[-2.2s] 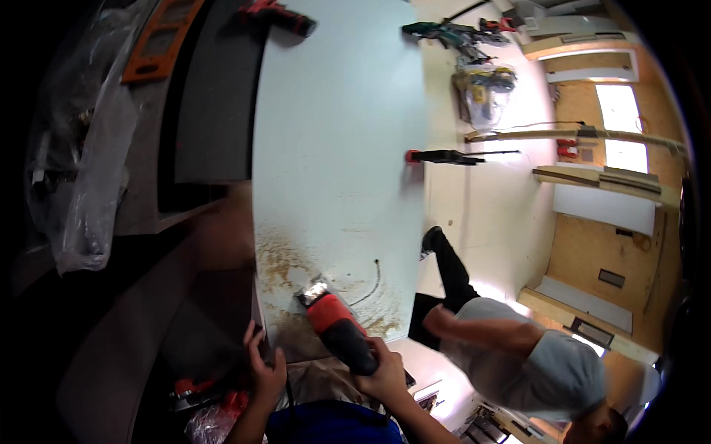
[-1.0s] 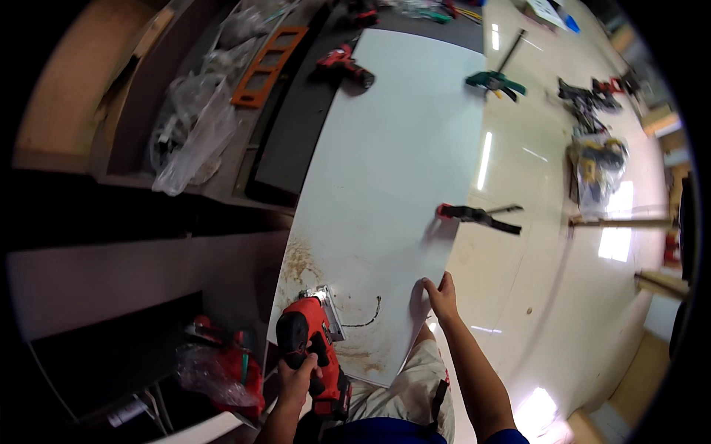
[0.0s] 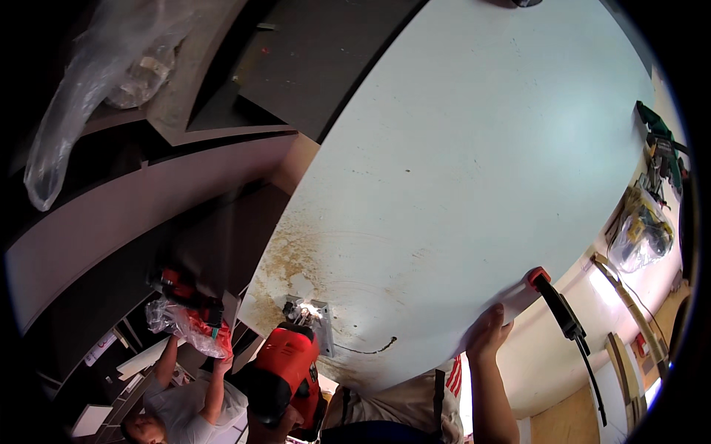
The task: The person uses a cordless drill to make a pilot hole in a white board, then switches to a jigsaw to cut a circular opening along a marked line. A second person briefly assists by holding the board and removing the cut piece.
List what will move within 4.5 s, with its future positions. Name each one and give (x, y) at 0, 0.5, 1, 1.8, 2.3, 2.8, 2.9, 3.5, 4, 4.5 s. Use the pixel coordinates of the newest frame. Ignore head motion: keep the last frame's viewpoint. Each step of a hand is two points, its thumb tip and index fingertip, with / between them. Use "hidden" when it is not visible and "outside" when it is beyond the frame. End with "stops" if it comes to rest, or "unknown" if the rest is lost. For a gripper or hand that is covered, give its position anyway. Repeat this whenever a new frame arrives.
red and black cordless jigsaw: (286, 364) (284, 364) (284, 363) (280, 359) (276, 359) (277, 352) (272, 355) (269, 350) stops
left hand: (287, 411)/(286, 396) (288, 409)/(285, 399) (281, 408)/(281, 390) (275, 403)/(272, 392) (276, 404)/(263, 386) (272, 404)/(261, 381) (269, 403)/(254, 381) (264, 402)/(246, 376) (267, 400)/(248, 369) (266, 397)/(257, 362)

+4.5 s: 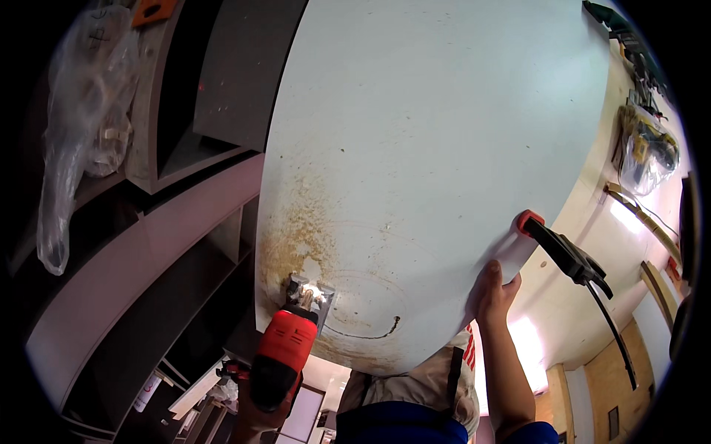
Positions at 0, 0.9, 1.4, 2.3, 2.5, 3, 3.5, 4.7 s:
red and black cordless jigsaw: (287, 349) (286, 342) (283, 339) (287, 333) (286, 330) (286, 330) (284, 328) (282, 323)
left hand: (288, 397)/(274, 365) (282, 395)/(274, 375) (275, 397)/(270, 380) (273, 391)/(268, 370) (272, 386)/(266, 367) (270, 384)/(264, 371) (265, 382)/(262, 365) (260, 383)/(272, 354)
right hand: (493, 263)/(491, 260) (493, 260)/(490, 260) (491, 261)/(489, 256) (488, 254)/(483, 252) (486, 251)/(481, 255) (486, 250)/(480, 257) (483, 253)/(476, 255) (476, 254)/(474, 251)

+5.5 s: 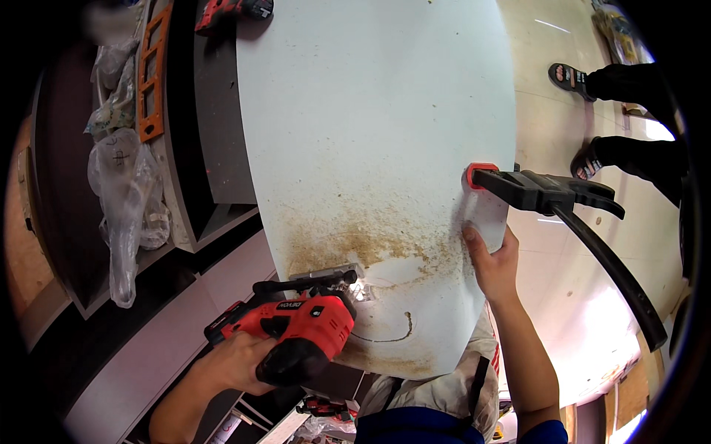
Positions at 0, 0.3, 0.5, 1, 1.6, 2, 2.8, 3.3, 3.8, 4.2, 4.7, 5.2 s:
red and black cordless jigsaw: (300, 327) (300, 325) (300, 325) (302, 325) (305, 321) (301, 316) (304, 315) (310, 312) (312, 311) (316, 307) stops
left hand: (280, 379)/(280, 357) (278, 376)/(278, 355) (278, 376)/(277, 355) (280, 378)/(279, 356) (282, 378)/(279, 354) (276, 377)/(277, 347) (268, 373)/(274, 345) (278, 369)/(280, 343) (281, 365)/(283, 343) stops
right hand: (466, 231)/(470, 224) (465, 230)/(468, 225) (465, 231)/(467, 225) (463, 231)/(467, 223) (462, 230)/(466, 222) (464, 228)/(465, 223) (461, 229)/(464, 222) (463, 229)/(463, 218) (462, 227)/(463, 215) (461, 228)/(466, 213) (462, 228)/(468, 205) (458, 227)/(466, 205)

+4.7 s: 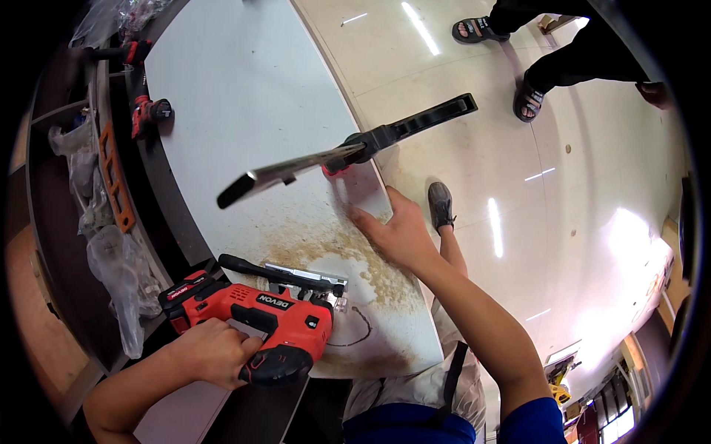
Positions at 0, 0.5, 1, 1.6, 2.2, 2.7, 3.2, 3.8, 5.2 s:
left hand: (250, 375)/(245, 350) (246, 371)/(244, 350) (246, 366)/(247, 350) (242, 366)/(248, 349) (243, 366)/(249, 349) (239, 368)/(250, 348) (247, 355)/(268, 332) (238, 358)/(251, 337) (232, 359)/(246, 349)
right hand: (357, 213)/(366, 191) (354, 214)/(364, 192) (353, 212)/(363, 192) (351, 212)/(362, 190) (349, 209)/(360, 190) (344, 211)/(357, 192) (411, 263)/(420, 247) (423, 343)/(423, 335) (428, 342)/(428, 346)

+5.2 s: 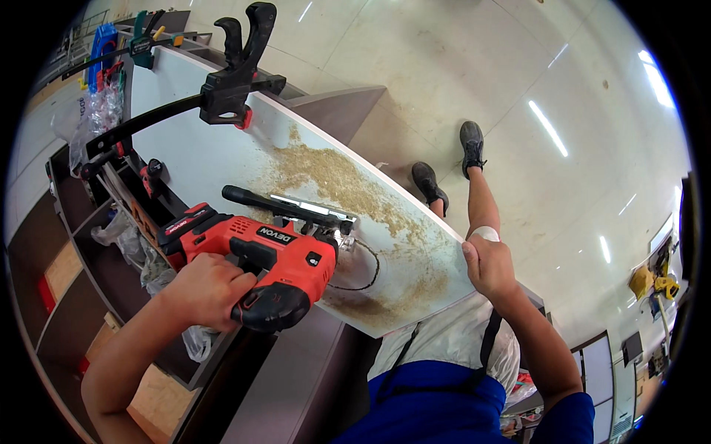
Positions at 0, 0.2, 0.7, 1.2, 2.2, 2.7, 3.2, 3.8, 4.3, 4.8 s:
left hand: (237, 307)/(240, 291) (237, 308)/(240, 291) (241, 308)/(245, 292) (240, 308)/(246, 292) (237, 307)/(247, 293) (241, 307)/(247, 295) (243, 306)/(249, 295) (244, 305)/(249, 297) (243, 302)/(247, 295) (241, 303)/(258, 287)
right hand: (463, 245)/(471, 252) (463, 244)/(471, 251) (461, 243)/(470, 251) (460, 244)/(466, 249) (476, 268)/(474, 259) (476, 267)/(475, 257) (475, 267)/(475, 258) (474, 269)/(475, 261) (473, 266)/(477, 255) (346, 336)/(355, 284)

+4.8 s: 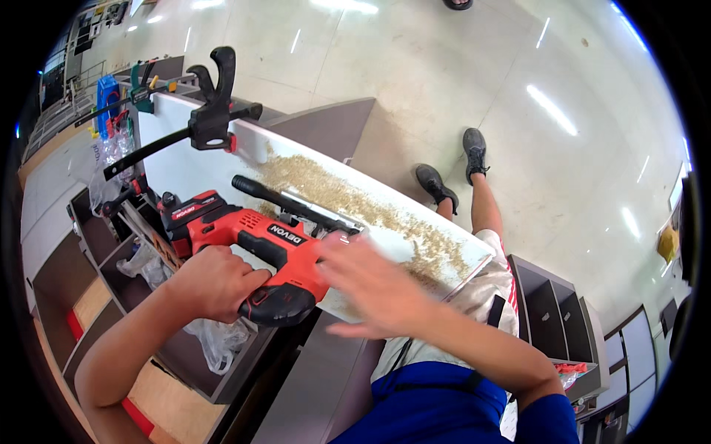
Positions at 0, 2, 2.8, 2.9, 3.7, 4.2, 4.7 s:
left hand: (241, 300)/(254, 284) (235, 289)/(248, 282) (242, 287)/(253, 281) (239, 288)/(253, 282) (240, 293)/(256, 286) (254, 294)/(265, 288) (254, 294)/(275, 280)
right hand: (337, 323)/(328, 263) (465, 239)/(464, 230) (463, 241)/(478, 207) (464, 241)/(478, 207) (463, 241)/(475, 208) (464, 240)/(475, 208) (456, 233)/(468, 217)

